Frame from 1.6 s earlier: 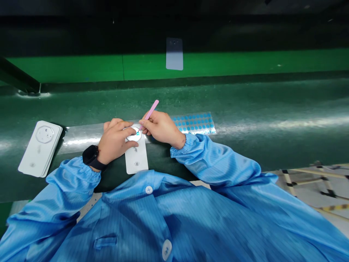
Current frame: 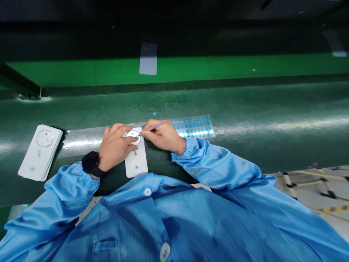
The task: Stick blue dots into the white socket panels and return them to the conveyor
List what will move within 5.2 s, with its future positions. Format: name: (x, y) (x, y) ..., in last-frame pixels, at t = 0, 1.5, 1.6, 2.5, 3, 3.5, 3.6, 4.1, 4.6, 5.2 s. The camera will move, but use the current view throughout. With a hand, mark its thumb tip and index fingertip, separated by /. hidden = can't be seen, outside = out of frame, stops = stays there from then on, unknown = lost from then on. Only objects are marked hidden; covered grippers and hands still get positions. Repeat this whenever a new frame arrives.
pink tweezers: (153, 127) hidden hidden (162, 111) (190, 97) (173, 107) (164, 113) (163, 122) (162, 122) (151, 117)
white socket panel: (135, 152) (104, 122) (74, 69) (17, 48) stops
white socket panel: (148, 58) (148, 58) (148, 58) (113, 48) (130, 144) (135, 154) (134, 155) (135, 157) (135, 156) (138, 157)
blue dot sticker: hidden hidden hidden hidden hidden hidden hidden hidden (152, 144) (141, 141)
left hand: (135, 147)/(136, 141) (114, 104)/(116, 90) (89, 66)/(91, 50) (113, 48)/(117, 44) (122, 140)/(126, 133) (129, 145)/(127, 136) (134, 145)/(133, 132) (136, 148)/(136, 135) (136, 148)/(136, 135) (139, 150)/(138, 134)

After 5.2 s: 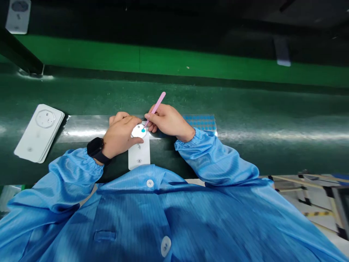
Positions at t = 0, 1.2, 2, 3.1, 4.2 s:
pink tweezers: (155, 108) (153, 109) (152, 110) (155, 124) (154, 131)
left hand: (140, 140)/(140, 125) (139, 140)/(140, 129) (136, 140)/(139, 134) stops
right hand: (142, 117)/(146, 121) (142, 118)/(145, 122) (140, 118)/(143, 120) (143, 128)/(145, 131) (143, 131)/(144, 136)

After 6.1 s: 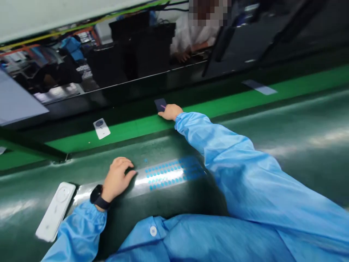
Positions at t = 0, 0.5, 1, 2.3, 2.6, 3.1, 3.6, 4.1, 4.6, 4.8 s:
pink tweezers: (164, 107) (151, 103) (158, 153) (156, 152) (156, 152) (152, 161) stops
white socket panel: (161, 106) (144, 113) (121, 188) (134, 196) stops
blue dot sticker: hidden hidden hidden (149, 169) (148, 170) (141, 178) stops
left hand: (132, 167)/(132, 166) (117, 164)/(111, 158) (127, 171)/(122, 156) (140, 188)/(138, 173) (140, 188)/(137, 171) (141, 189)/(138, 170) (141, 188)/(138, 171) (141, 188)/(138, 171) (141, 188)/(139, 174) (141, 188)/(139, 176)
right hand: (164, 113)/(167, 112) (152, 116)/(149, 116) (149, 148)/(149, 156) (147, 159)/(150, 160) (146, 157)/(151, 160) (141, 167)/(145, 170) stops

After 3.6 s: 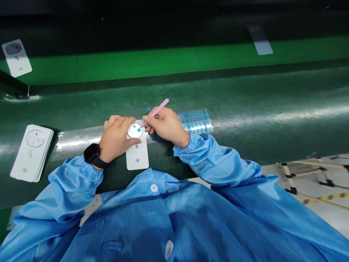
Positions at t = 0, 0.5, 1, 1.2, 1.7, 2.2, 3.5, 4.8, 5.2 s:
pink tweezers: (156, 111) (156, 111) (156, 112) (155, 112) (155, 112) (157, 117) (156, 122) (165, 102) (203, 53)
white socket panel: (137, 146) (137, 146) (137, 145) (137, 145) (137, 146) (136, 147) (137, 147) (127, 130) (94, 62)
blue dot sticker: (139, 130) (139, 131) (139, 130) (139, 130) (140, 131) (141, 130) hidden (126, 115) hidden
left hand: (137, 140)/(135, 122) (137, 140)/(135, 123) (138, 140)/(136, 125) (137, 140)/(136, 128) (137, 140)/(138, 135) (137, 140)/(139, 135) (137, 139)/(139, 135) (123, 119)/(121, 106) (69, 24)/(58, 8)
right hand: (142, 117)/(146, 122) (142, 117)/(146, 122) (142, 118)/(146, 123) (142, 119)/(145, 123) (141, 120)/(145, 122) (142, 123)/(146, 126) (142, 126)/(147, 130) (154, 96)/(158, 105) (193, 47)/(186, 60)

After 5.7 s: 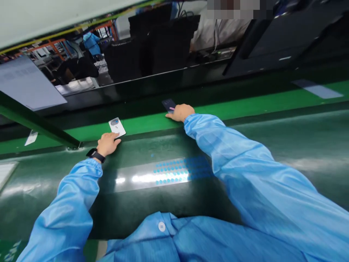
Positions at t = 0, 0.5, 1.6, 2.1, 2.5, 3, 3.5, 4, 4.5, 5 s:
pink tweezers: (172, 108) (163, 107) (164, 153) (163, 154) (163, 154) (158, 156) (158, 157) (158, 156) (158, 157) (160, 161)
white socket panel: (117, 127) (95, 136) stops
white socket panel: (169, 106) (148, 118) (143, 187) stops
blue dot sticker: hidden hidden hidden (154, 169) (150, 171) (147, 173) stops
left hand: (118, 139)/(118, 137) (118, 129)/(113, 123) (143, 182)/(145, 171) (143, 183)/(145, 171) (144, 183)/(144, 171) (145, 183)/(144, 172) (145, 183)/(144, 172) (145, 183)/(146, 175) (145, 183)/(148, 178) (145, 183)/(148, 178)
right hand: (167, 116)/(174, 113) (161, 118)/(157, 118) (155, 160)/(157, 160) (155, 158)/(157, 161) (151, 157)/(155, 161) (148, 161)/(152, 165) (148, 161)/(151, 166) (148, 162)/(151, 165) (148, 163)/(151, 165) (148, 166)/(152, 169)

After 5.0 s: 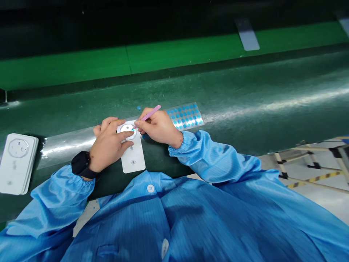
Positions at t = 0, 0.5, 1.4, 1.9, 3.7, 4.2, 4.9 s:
pink tweezers: (148, 115) (149, 123) (149, 123) (149, 125) (183, 30) (165, 94) (153, 109)
white socket panel: (132, 147) (132, 147) (131, 148) (131, 147) (40, 41) stops
white socket panel: (247, 34) (247, 34) (247, 34) (247, 34) (189, 20) (113, 126) (126, 148)
left hand: (130, 141)/(133, 135) (130, 141)/(134, 135) (130, 141)/(134, 136) (130, 141)/(133, 136) (73, 75)/(62, 68) (115, 119)/(95, 89) (122, 142)/(121, 129)
right hand: (134, 123)/(139, 125) (135, 127)/(139, 131) (135, 128)/(138, 131) (135, 128)/(138, 131) (186, 35)/(186, 35) (147, 103)/(147, 109) (144, 114)/(147, 114)

